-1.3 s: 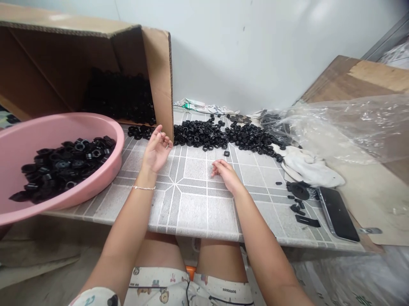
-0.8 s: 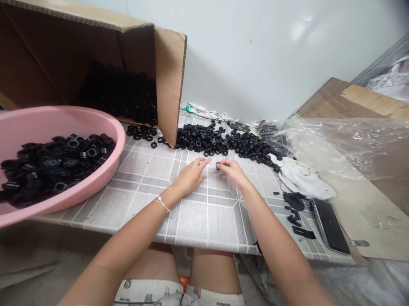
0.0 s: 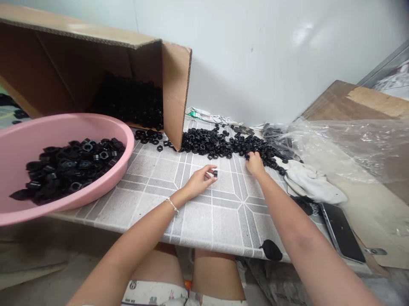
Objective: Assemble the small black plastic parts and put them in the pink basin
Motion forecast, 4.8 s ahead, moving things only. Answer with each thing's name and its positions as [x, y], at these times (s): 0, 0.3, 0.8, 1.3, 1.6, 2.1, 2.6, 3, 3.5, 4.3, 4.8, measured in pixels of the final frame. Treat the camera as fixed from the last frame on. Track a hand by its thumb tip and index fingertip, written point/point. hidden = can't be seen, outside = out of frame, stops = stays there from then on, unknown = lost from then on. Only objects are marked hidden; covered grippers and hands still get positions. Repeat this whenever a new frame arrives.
black plastic ring nut: [248, 157] [237, 158] [219, 170] [216, 173] [215, 173] [214, 175] [221, 176] [220, 177] [214, 172] [213, 167] [215, 171]
left hand: [216, 180]/[217, 169] [215, 178]/[216, 170] [214, 174]/[216, 168] [215, 172]/[216, 173] [214, 174]/[214, 178] [217, 173]/[212, 179] [219, 170]/[224, 179] [220, 172]/[223, 182] [215, 176]/[214, 170] [214, 173]/[210, 167] [218, 178]/[215, 174]
right hand: [246, 161]/[245, 158] [234, 162]/[237, 157] [223, 170]/[220, 166] [216, 176]/[216, 170] [214, 177]/[213, 173] [214, 176]/[213, 175] [216, 176]/[213, 173] [216, 176]/[215, 175] [217, 174]/[214, 168] [234, 166]/[220, 173] [220, 172]/[218, 173]

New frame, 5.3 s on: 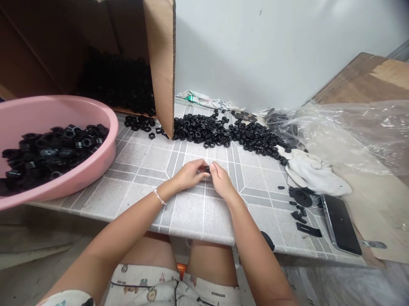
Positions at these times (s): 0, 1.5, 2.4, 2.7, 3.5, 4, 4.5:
black plastic threaded fitting: [206, 169] [203, 159] stops
black plastic ring nut: [208, 168] [206, 158] hidden hidden hidden hidden hidden
black plastic ring nut: hidden hidden [215, 152] [207, 161] stops
left hand: [209, 174]/[209, 172] [206, 163]/[206, 156] [207, 167]/[206, 161] [206, 167]/[202, 162] [205, 157]/[202, 163] [204, 158]/[203, 160] [204, 162]/[206, 162]
right hand: [211, 164]/[210, 174] [206, 154]/[203, 160] [215, 155]/[217, 150] [204, 165]/[202, 160] [208, 160]/[202, 160] [205, 162]/[202, 154] [205, 165]/[204, 160]

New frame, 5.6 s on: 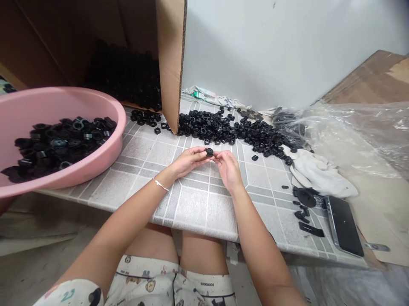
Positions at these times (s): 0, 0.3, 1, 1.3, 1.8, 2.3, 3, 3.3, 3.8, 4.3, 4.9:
black plastic threaded fitting: [209, 152] [208, 151] [208, 163] [208, 162] [208, 161] [103, 110] hidden hidden hidden hidden hidden
black plastic ring nut: [210, 151] [209, 150] [209, 162] [209, 161] [210, 161] [103, 106] hidden hidden hidden hidden hidden
black plastic ring nut: [254, 157] [254, 157] [254, 157] [254, 157] [254, 157] [254, 157] [247, 156] [244, 156] [218, 151] [226, 148] [217, 158]
left hand: [207, 155]/[210, 152] [208, 154]/[209, 151] [213, 156]/[210, 165] [214, 159]/[212, 162] [208, 162]/[210, 161] [119, 112]/[109, 104] [191, 145]/[197, 139] [202, 165]/[212, 163] [205, 154]/[206, 142] [202, 154]/[204, 156] [205, 169]/[210, 158]
right hand: [221, 153]/[217, 155] [220, 155]/[215, 157] [212, 159]/[211, 165] [213, 158]/[212, 165] [214, 154]/[211, 165] [207, 155]/[207, 163] [236, 157]/[240, 152] [241, 159]/[241, 153] [215, 154]/[213, 147] [222, 151]/[221, 147] [212, 160]/[212, 154]

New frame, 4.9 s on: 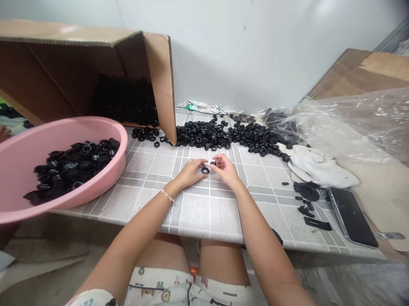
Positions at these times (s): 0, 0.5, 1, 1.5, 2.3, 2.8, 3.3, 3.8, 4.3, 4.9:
black plastic ring nut: [213, 163] [206, 168] stops
right hand: [211, 166]/[210, 160] [208, 171]/[201, 166] [208, 172]/[205, 173] [208, 171]/[204, 172] [214, 170]/[209, 164] [206, 170]/[204, 168] [206, 171]/[206, 165] [214, 171]/[208, 167] [216, 170]/[210, 171] [208, 172]/[206, 170]

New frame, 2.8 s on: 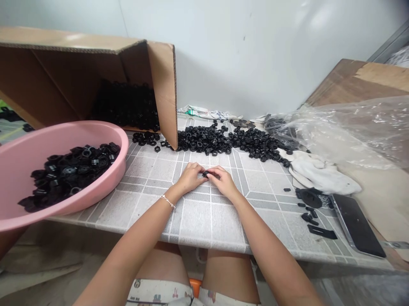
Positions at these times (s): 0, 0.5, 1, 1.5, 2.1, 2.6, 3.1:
black plastic ring nut: [206, 173] [208, 173] [207, 174] [207, 174] [208, 174] [212, 163] [212, 171]
black plastic threaded fitting: [204, 174] [207, 174] [206, 175] [206, 175] [207, 175] [212, 164] [211, 171]
right hand: [208, 175]/[206, 173] [207, 177]/[207, 170] [215, 177]/[209, 172] [218, 175]/[211, 176] [210, 177]/[207, 175] [210, 175]/[215, 180] [212, 175]/[207, 170]

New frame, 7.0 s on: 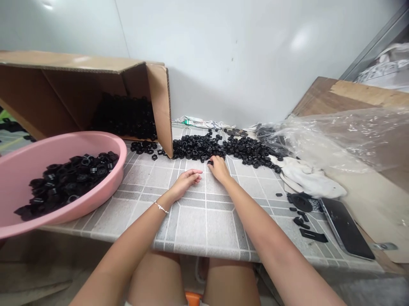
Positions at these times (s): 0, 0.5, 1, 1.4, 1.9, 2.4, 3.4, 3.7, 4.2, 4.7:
black plastic threaded fitting: [210, 162] [202, 183] [207, 192] [207, 189] [206, 194] [209, 196] [204, 188] stops
black plastic ring nut: hidden hidden hidden [240, 162] [207, 185] [214, 179] [207, 186] stops
left hand: [200, 176]/[202, 174] [205, 187]/[208, 182] [206, 193]/[212, 195] [208, 195]/[211, 189] [199, 188]/[208, 187] [211, 200]/[212, 196] [206, 193]/[204, 191] stops
right hand: [210, 164]/[209, 162] [213, 177]/[211, 181] [247, 163]/[242, 161] [237, 165]/[234, 160] [206, 188]/[206, 184] [213, 179]/[214, 177] [208, 190]/[204, 185] [208, 190]/[202, 187] [204, 190]/[207, 191] [218, 176]/[210, 188]

